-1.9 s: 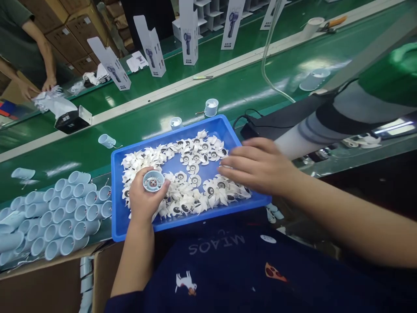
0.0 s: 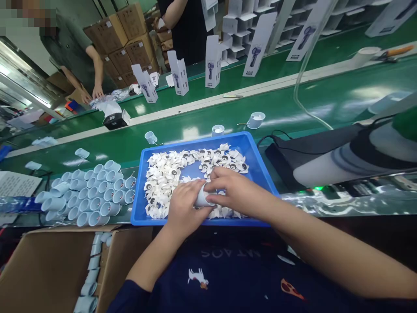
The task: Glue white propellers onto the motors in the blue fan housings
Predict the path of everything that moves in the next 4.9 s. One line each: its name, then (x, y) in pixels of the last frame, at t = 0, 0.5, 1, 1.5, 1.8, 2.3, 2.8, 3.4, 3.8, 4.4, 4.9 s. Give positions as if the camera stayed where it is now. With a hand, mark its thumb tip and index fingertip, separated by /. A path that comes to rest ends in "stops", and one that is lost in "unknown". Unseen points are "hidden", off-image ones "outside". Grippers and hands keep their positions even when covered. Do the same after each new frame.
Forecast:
white glue dispenser with green lid: (365, 155) (365, 155) (372, 146) (381, 136) (299, 105) (313, 130) (379, 122) (346, 168) stops
light blue fan housing: (203, 195) (188, 123) (207, 132) stops
light blue fan housing: (150, 137) (150, 137) (163, 135) (187, 185) (225, 203) (233, 214) (209, 191) (157, 184) (153, 188) (149, 185) (171, 190)
white propeller: hidden (188, 122) (207, 129) stops
left hand: (214, 203)/(209, 182) (179, 139)/(174, 121) (167, 129)/(162, 125) (191, 197)/(182, 176) (235, 208)/(227, 191) (245, 219)/(235, 204) (218, 204)/(204, 176) (169, 182)/(155, 175) (168, 184)/(156, 178) (163, 185)/(146, 176) (178, 192)/(169, 176)
right hand: (207, 198)/(204, 196) (275, 188)/(270, 187) unknown

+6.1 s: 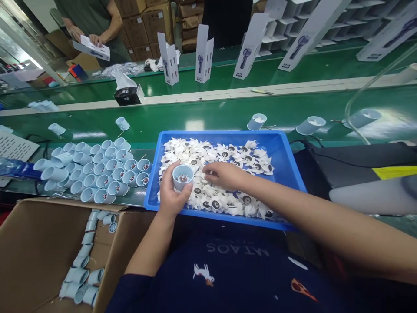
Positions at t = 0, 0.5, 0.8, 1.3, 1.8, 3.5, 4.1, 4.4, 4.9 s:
white glue dispenser with green lid: (381, 196) (381, 196) (381, 196) (381, 196) (381, 196) outside hidden hidden hidden
light blue fan housing: (182, 177) (188, 189) (233, 196) (251, 190) (277, 184) (277, 119) stops
light blue fan housing: hidden hidden hidden hidden hidden (153, 158) (258, 212) (264, 221) (245, 196)
white propeller: (208, 175) (246, 176) (250, 186) (246, 189) (262, 184) (279, 117) stops
left hand: (190, 182)/(178, 162) (192, 202)/(176, 167) (234, 207)/(229, 176) (235, 197)/(241, 174) (254, 196)/(264, 170) (155, 166)/(148, 147) (293, 234)/(277, 198) (295, 232)/(279, 214) (262, 212)/(254, 174)
right hand: (204, 178)/(203, 174) (254, 175)/(241, 176) (255, 190)/(243, 181) (249, 192)/(243, 189) (258, 192)/(255, 192) (346, 176)/(388, 160) unknown

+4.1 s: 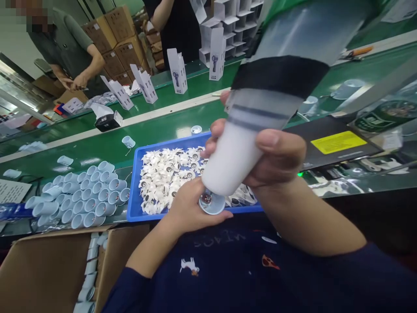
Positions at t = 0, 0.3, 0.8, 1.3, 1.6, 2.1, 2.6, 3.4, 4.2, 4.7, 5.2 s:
white glue dispenser with green lid: hidden (268, 113) (301, 95) (333, 135) (333, 135) (333, 135) (333, 135) (333, 135) (333, 135) (333, 135) (331, 144)
light blue fan housing: (212, 202) (216, 206) (209, 187) (162, 175) (159, 177) (157, 178) (147, 178) (191, 182) (184, 164) (202, 118) (202, 118)
light blue fan housing: (128, 142) (128, 142) (128, 142) (128, 142) (128, 142) (128, 142) (128, 142) (128, 142) (128, 142) (138, 135) (147, 128)
white propeller: hidden hidden hidden hidden hidden hidden (214, 175) (211, 166) (185, 160) (208, 113) (208, 113)
left hand: (231, 213)/(218, 187) (232, 211)/(219, 199) (217, 201)/(206, 170) (171, 180)/(161, 169) (171, 181)/(161, 171) (171, 181)/(162, 171) (162, 176)/(150, 170) (197, 199)/(190, 173) (188, 176)/(179, 154) (188, 111)/(184, 105) (157, 139)/(147, 124)
right hand: (265, 133)/(229, 113) (256, 150)/(228, 146) (326, 108)/(265, 97) (242, 186)/(241, 186) (242, 178)/(237, 177) (221, 166)/(223, 165) (221, 173)/(218, 170) (215, 169)/(206, 172) (237, 189)/(236, 196) unknown

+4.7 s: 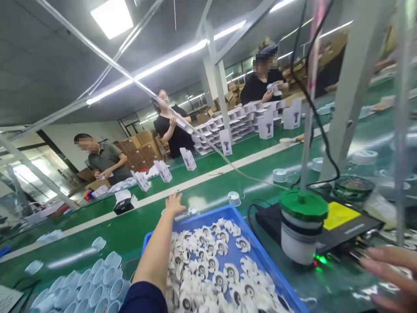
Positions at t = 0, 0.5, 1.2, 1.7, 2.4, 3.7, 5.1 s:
white glue dispenser with green lid: (302, 226) (305, 232) (224, 217) (230, 212) (304, 216) (304, 216) hidden
light blue fan housing: (155, 222) (157, 217) (228, 300) (230, 301) (173, 271) (208, 296) (186, 215)
white propeller: hidden hidden hidden hidden hidden (244, 291) (186, 212)
left hand: (190, 196)/(186, 191) (165, 225)/(158, 210) outside/(237, 291) outside/(237, 291) (185, 272)/(174, 257) outside/(205, 271) (160, 212)/(156, 209)

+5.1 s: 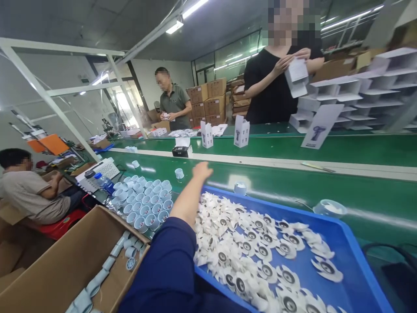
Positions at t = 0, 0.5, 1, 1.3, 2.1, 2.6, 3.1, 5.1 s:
light blue fan housing: (179, 174) (200, 158) (271, 290) outside outside (265, 293) (213, 228) (217, 185)
left hand: (218, 170)/(215, 166) (197, 156)/(195, 155) outside/(274, 266) outside outside outside/(271, 270) (222, 234)/(212, 216) (224, 179)/(221, 171)

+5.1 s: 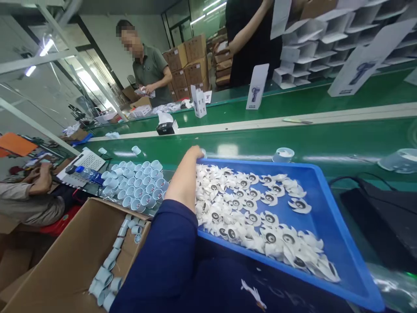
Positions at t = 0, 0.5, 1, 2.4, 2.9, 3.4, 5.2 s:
light blue fan housing: (203, 154) (232, 157) stops
light blue fan housing: hidden (166, 194) (253, 231) (201, 192) (206, 196) (213, 202) (212, 151)
white propeller: hidden hidden hidden hidden hidden (284, 209) (212, 150)
left hand: (211, 148)/(207, 141) (164, 202)/(169, 188) (247, 241)/(268, 215) (218, 196)/(207, 183) (219, 200)/(210, 188) (223, 211)/(215, 187) (163, 160)/(159, 156)

